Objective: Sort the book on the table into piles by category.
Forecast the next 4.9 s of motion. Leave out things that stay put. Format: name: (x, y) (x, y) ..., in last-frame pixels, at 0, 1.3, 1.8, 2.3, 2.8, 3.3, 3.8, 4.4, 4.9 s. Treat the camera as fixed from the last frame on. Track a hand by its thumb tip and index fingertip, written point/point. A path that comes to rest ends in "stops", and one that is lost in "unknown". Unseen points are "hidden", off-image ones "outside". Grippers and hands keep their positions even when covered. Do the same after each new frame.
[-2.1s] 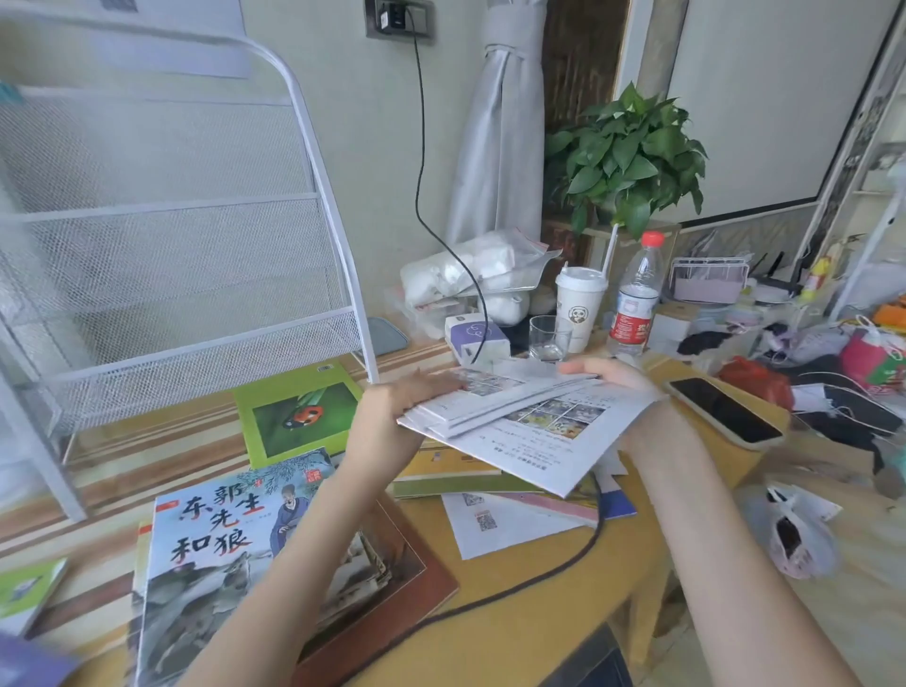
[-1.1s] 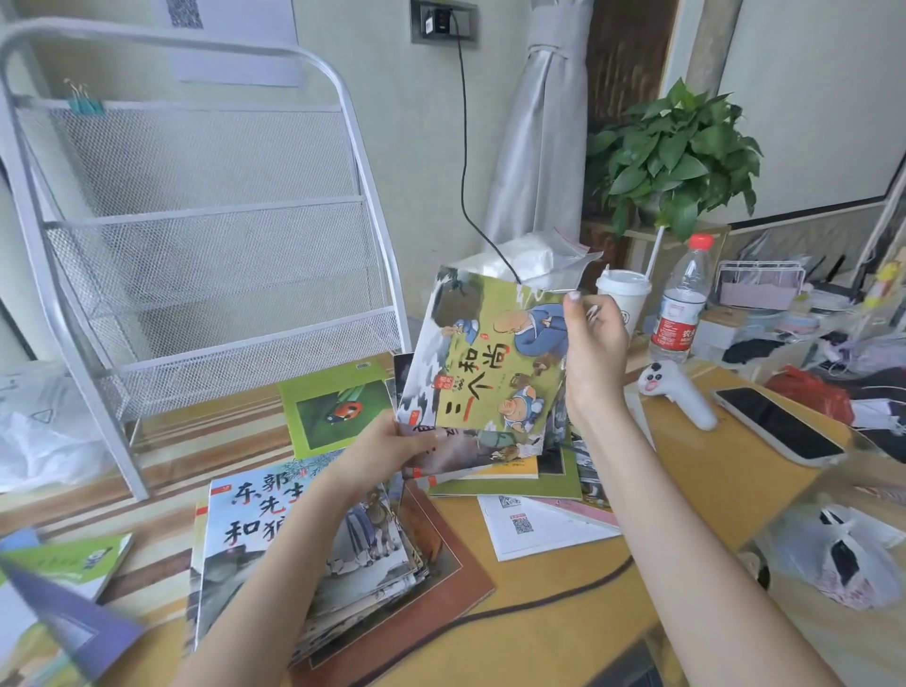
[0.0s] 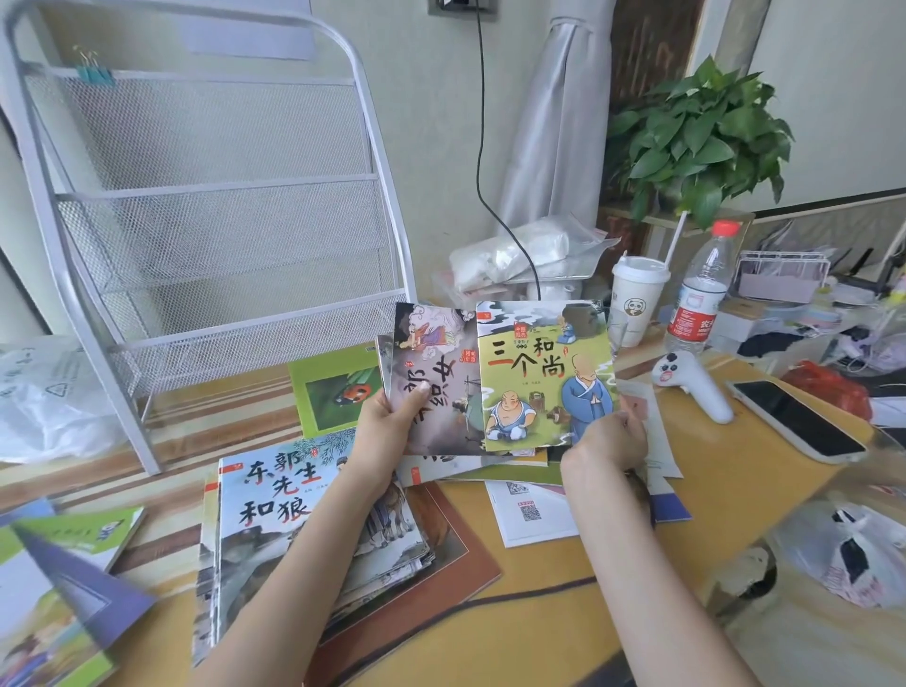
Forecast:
bunch of picture books with yellow-green monks cover: (517, 377) (484, 383) (504, 379) (505, 390) (497, 437) (512, 432) (511, 445) (509, 456) (474, 430)
grey picture book with waves cover (精卫填海): hidden hidden hidden hidden hidden hidden (511, 337) (562, 322) (601, 333)
left hand: (426, 385)/(433, 398) (399, 367)/(401, 426) (454, 403)/(447, 405) (426, 375)/(444, 394) (465, 414)/(463, 416) (470, 377)/(466, 384) (488, 387)/(478, 394) (476, 416)/(472, 410) (428, 393)/(422, 392)
right hand: (620, 420)/(616, 399) (511, 304)/(522, 303) (590, 316)/(599, 319) (593, 340)/(588, 333) (503, 360)/(516, 347) (579, 311)/(562, 315) (609, 320)/(604, 335) (654, 366)/(636, 359) (690, 369)/(680, 359)

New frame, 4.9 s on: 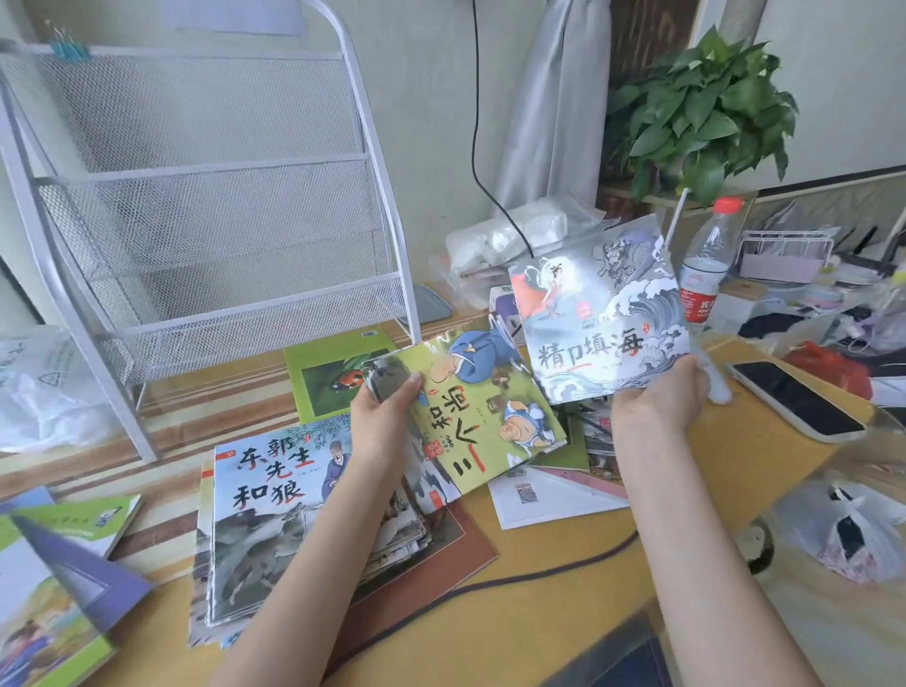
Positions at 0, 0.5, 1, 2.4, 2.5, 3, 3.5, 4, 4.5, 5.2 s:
bunch of picture books with yellow-green monks cover: (470, 414) (476, 441) hidden hidden hidden hidden hidden hidden hidden hidden
grey picture book with waves cover (精卫填海): (599, 314) (547, 341) (509, 421) (322, 391) (299, 386) (300, 485) (285, 486) stops
picture books with orange sun cover (夸父追日): hidden hidden hidden (603, 414) (603, 414) (603, 414) (603, 414) (603, 413) (547, 392) (658, 357)
orange book with barcode: hidden hidden hidden (489, 398) (489, 398) (489, 398) (489, 398) (489, 398) (463, 367) (474, 372)
olive green book with dark photo: hidden hidden hidden (555, 411) (555, 411) (555, 411) (555, 411) (560, 405) (502, 349) (535, 364)
black cable: (627, 541) (627, 541) (627, 541) (627, 541) (627, 541) (627, 541) (627, 541) (627, 541) (627, 541) (706, 441)
left hand: (424, 377)/(418, 377) (436, 376)/(436, 376) (448, 354)/(469, 364) (300, 404)/(282, 393) (258, 378)/(221, 377) (258, 480)/(191, 459) (536, 468)/(532, 427) (575, 468)/(565, 406) (482, 346)/(481, 369) (527, 365)/(507, 389)
right hand: (689, 350)/(678, 339) (660, 291)/(642, 314) (577, 328)/(581, 337) (355, 385)/(376, 377) (342, 359)/(374, 326) (342, 448)/(373, 424) (531, 438)/(523, 406) (605, 397)/(603, 390) (558, 400)/(559, 389) (708, 373)/(703, 379)

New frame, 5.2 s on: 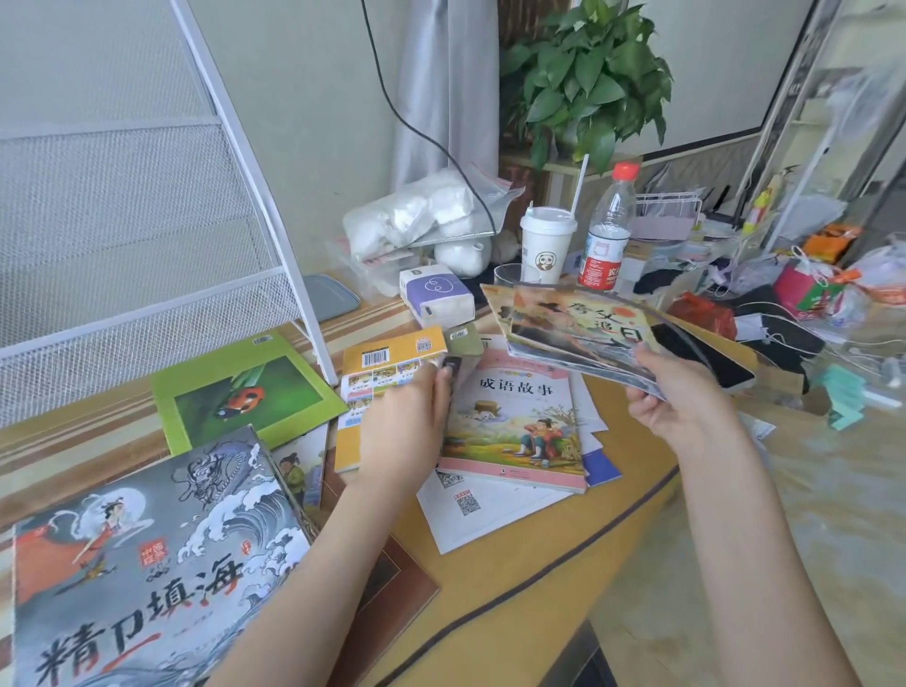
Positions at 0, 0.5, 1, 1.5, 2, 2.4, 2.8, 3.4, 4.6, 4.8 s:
bunch of picture books with red-robed woman cover (孟姜女哭长城): (488, 503) (488, 503) (488, 503) (488, 503) (488, 503) (544, 433) (532, 431) (510, 442) (525, 396) (526, 393)
picture books with orange sun cover (夸父追日): (580, 337) (546, 373) (454, 407) (457, 409) (436, 420) (480, 366) hidden hidden hidden hidden
pink idiom story book (成语故事): (512, 418) (512, 418) (512, 418) (626, 418) (613, 358) (573, 362) (542, 335) (514, 337) (495, 336) (493, 331)
olive green book with dark photo: (456, 361) (481, 343) (481, 343) (481, 343) (481, 343) hidden hidden hidden hidden hidden
black cable: (672, 475) (670, 392) stops
left hand: (447, 365)/(429, 394) (487, 376)/(503, 377) (415, 397)/(397, 386) (566, 492)/(536, 406) (482, 413)/(541, 341) (498, 388)/(499, 383) (475, 361)/(474, 356) (456, 348)/(452, 342) stops
right hand: (629, 348)/(625, 355) (590, 378)/(589, 383) (616, 364)/(611, 365) (574, 383)/(556, 372) (581, 372)/(575, 369) (545, 374)/(572, 361) (555, 416)/(575, 355) (450, 517)/(450, 425) (517, 482)/(488, 423) (499, 410)/(498, 383)

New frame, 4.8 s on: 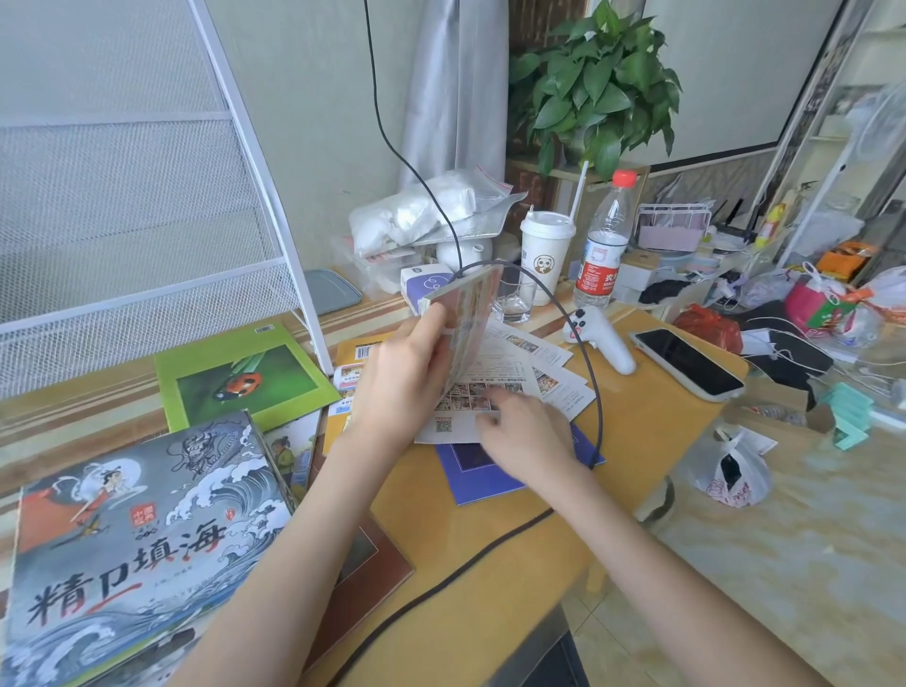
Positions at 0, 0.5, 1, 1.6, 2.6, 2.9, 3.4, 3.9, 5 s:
bunch of picture books with red-robed woman cover (孟姜女哭长城): (507, 385) (504, 387) (515, 395) (495, 382) (558, 462) (672, 484) (818, 500) (502, 347) (525, 358)
picture books with orange sun cover (夸父追日): hidden hidden hidden hidden (429, 412) (428, 429) (428, 429) hidden (423, 456)
pink idiom story book (成语故事): (467, 319) (464, 317) (468, 314) (469, 298) (523, 368) (503, 466) stops
left hand: (440, 338)/(440, 333) (445, 337)/(445, 330) (445, 335)/(441, 335) (448, 333)/(447, 324) (489, 415)/(566, 382) (508, 473)/(597, 434) (622, 447)/(645, 423) (448, 332)/(443, 325) (376, 415)/(342, 384)
right hand: (485, 405)/(487, 379) (479, 385)/(505, 348) (485, 379)/(521, 350) (502, 353)/(506, 359) (576, 417)/(568, 392) (688, 427)/(671, 401) (812, 428)/(786, 426) (624, 296)/(585, 364) (562, 339)/(587, 331)

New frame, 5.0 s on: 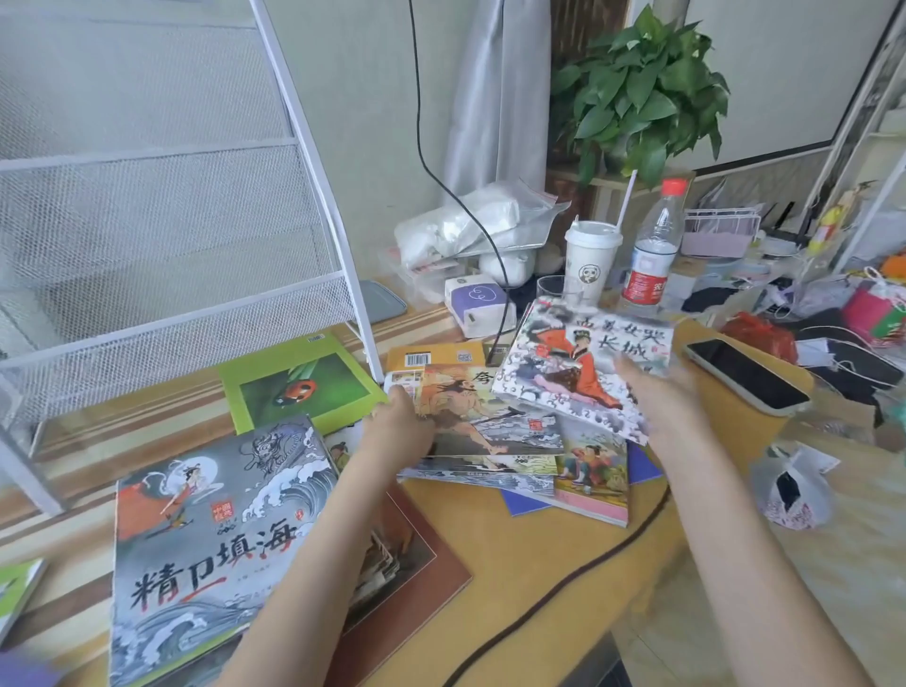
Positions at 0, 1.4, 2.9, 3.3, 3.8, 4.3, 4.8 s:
bunch of picture books with red-robed woman cover (孟姜女哭长城): (580, 368) (504, 474) (485, 372) (491, 375) (494, 371) (334, 393) (258, 532)
picture books with orange sun cover (夸父追日): (474, 465) (466, 376) hidden hidden hidden hidden hidden
left hand: (428, 423)/(394, 392) (461, 402)/(428, 414) (413, 296)/(419, 281) (434, 301)/(448, 326) (457, 359)/(428, 370) (278, 351)/(234, 363) (190, 491)/(138, 510)
right hand: (616, 349)/(640, 342) (547, 404)/(542, 386) (541, 274)/(513, 299) (555, 269)/(519, 288) (527, 348)/(543, 347) (363, 337)/(409, 318) (285, 461)/(343, 473)

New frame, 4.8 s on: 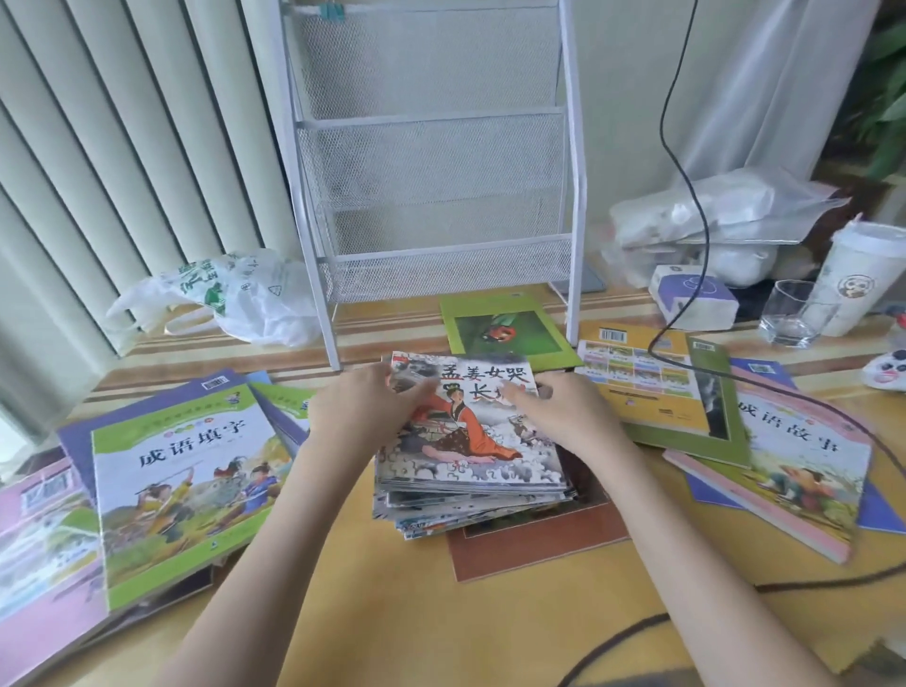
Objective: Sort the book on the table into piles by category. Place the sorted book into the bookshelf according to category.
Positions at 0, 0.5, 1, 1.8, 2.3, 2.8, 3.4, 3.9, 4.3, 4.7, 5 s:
bunch of picture books with red-robed woman cover (孟姜女哭长城): (467, 425) (461, 417) (471, 422) (413, 456) (422, 457) (423, 463) (420, 462) (399, 332) (359, 287) (367, 321) (367, 322)
left hand: (435, 375)/(394, 380) (422, 386)/(405, 397) (435, 361)/(413, 376) (320, 342)/(308, 284) (324, 350)/(350, 343) (246, 333)/(302, 309) (390, 435)/(350, 390) (363, 288)/(329, 293) (323, 252)/(309, 250) (331, 290)/(298, 302) (316, 297)/(320, 321)
right hand: (500, 377)/(535, 406) (505, 383)/(517, 384) (510, 380)/(537, 360) (462, 310)/(454, 317) (497, 322)/(464, 320) (513, 315)/(507, 302) (476, 384)/(482, 376) (455, 251)/(454, 300) (392, 222)/(407, 260) (394, 270)/(421, 307) (407, 300)/(426, 345)

